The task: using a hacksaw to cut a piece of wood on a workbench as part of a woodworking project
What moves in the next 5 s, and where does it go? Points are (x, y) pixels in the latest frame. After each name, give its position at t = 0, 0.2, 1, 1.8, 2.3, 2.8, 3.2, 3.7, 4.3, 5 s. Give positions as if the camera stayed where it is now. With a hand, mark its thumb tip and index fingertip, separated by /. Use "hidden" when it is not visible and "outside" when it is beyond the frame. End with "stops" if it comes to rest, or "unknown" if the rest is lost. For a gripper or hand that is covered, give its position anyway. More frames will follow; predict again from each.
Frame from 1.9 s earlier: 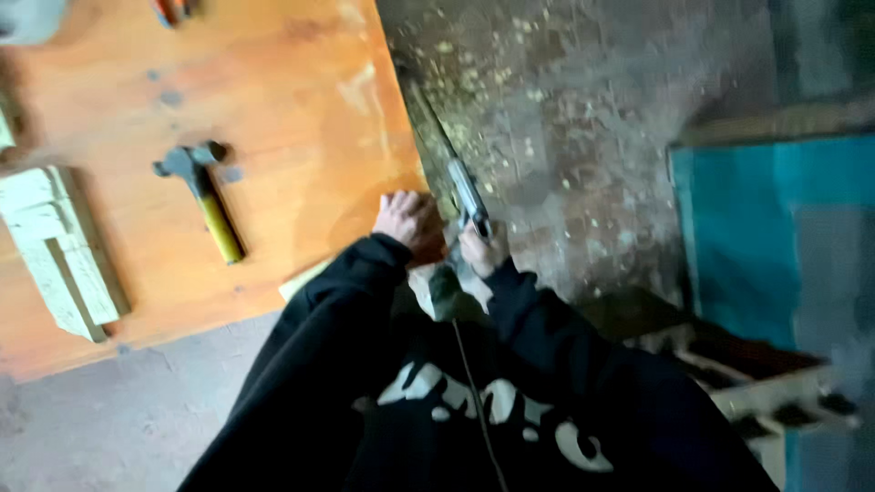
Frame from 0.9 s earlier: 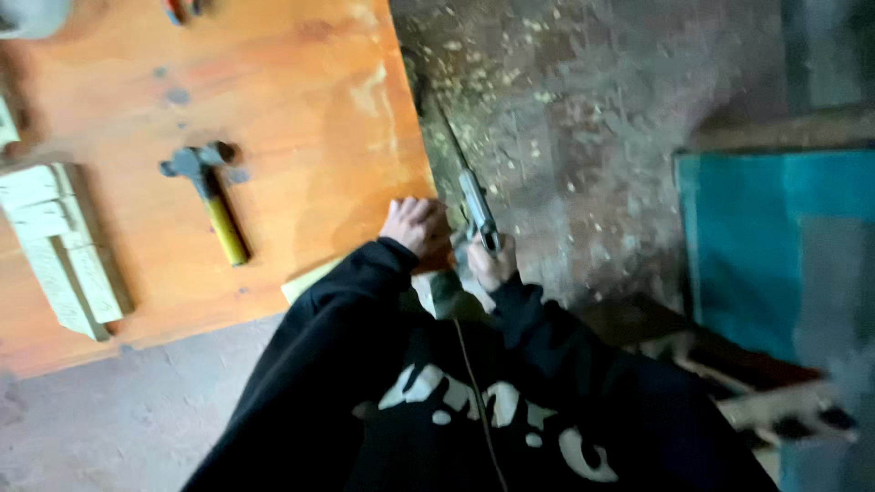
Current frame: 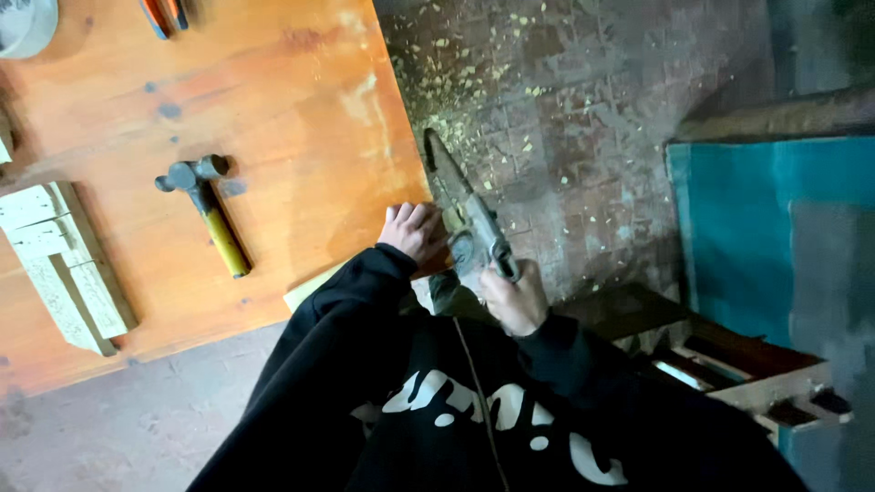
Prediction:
metal-framed hacksaw: (470, 205) (461, 199) (464, 204) (462, 192) (459, 181) (465, 193) (474, 224) (475, 219) (476, 224) (480, 204)
long pale wood strip: (375, 258) (374, 262) (381, 282) (375, 268) stops
right hand: (480, 284)/(490, 301) (457, 252)/(478, 266) (468, 250)/(482, 250) (494, 245)/(488, 257) (482, 247)/(476, 257) (524, 280)/(488, 284) (499, 298)/(513, 303) (526, 293)/(518, 297) (520, 279)/(505, 286) (507, 272)/(517, 289)

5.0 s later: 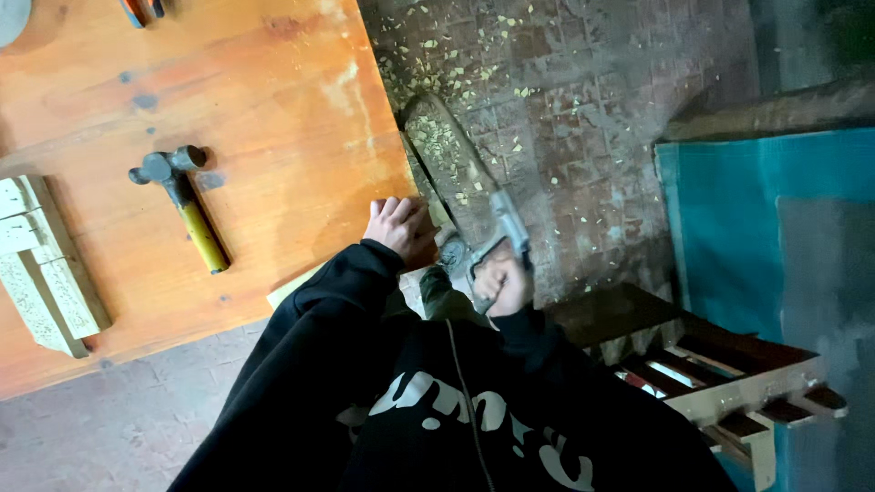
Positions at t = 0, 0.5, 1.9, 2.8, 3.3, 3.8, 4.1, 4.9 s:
metal-framed hacksaw: (465, 194) (475, 207) (448, 177) (461, 204) (461, 212) (457, 215) (456, 215) (388, 124)
long pale wood strip: (360, 257) (362, 258) (358, 254) (359, 256) (361, 263) (360, 269) (359, 266) (339, 270)
left hand: (437, 236)/(429, 214) (436, 237)/(428, 214) (436, 235)/(431, 212) (440, 237)/(433, 212) (436, 239)/(431, 216) (432, 239)/(428, 218) (437, 238)/(428, 215) (430, 256)/(412, 239)
right hand: (493, 263)/(503, 280) (493, 302)/(494, 297) (448, 239)/(465, 251) (480, 278)/(484, 272) (509, 256)/(505, 269) (519, 276)/(505, 280) (464, 263)/(462, 263) (414, 249)/(435, 250)

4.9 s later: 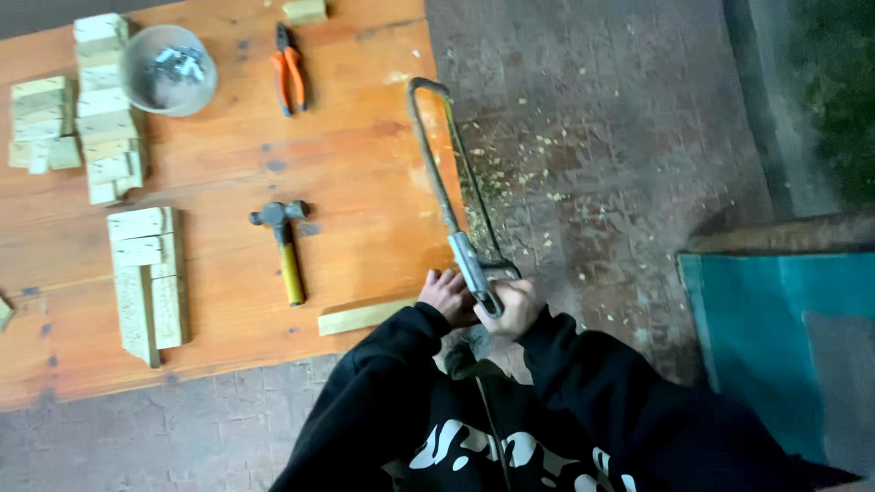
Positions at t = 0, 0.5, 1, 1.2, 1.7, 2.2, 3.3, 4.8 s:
metal-framed hacksaw: (458, 198) (394, 156) (389, 131) (385, 121) stops
long pale wood strip: (405, 310) (391, 309) (386, 313) (386, 314) (387, 308) (407, 303) (401, 307) (401, 307)
left hand: (484, 308)/(470, 291) (411, 321)/(405, 291) (396, 314)/(390, 302) (397, 313)/(393, 300) (404, 314)/(395, 296) (365, 328)/(366, 301) (360, 357)/(349, 342) (145, 334)/(128, 315)
right hand: (473, 299)/(490, 302) (400, 247)/(416, 245) (383, 222)/(399, 211) (371, 217)/(393, 203) (362, 222)/(379, 202) (427, 318)/(440, 309) (383, 377)/(405, 370) (192, 324)/(210, 323)

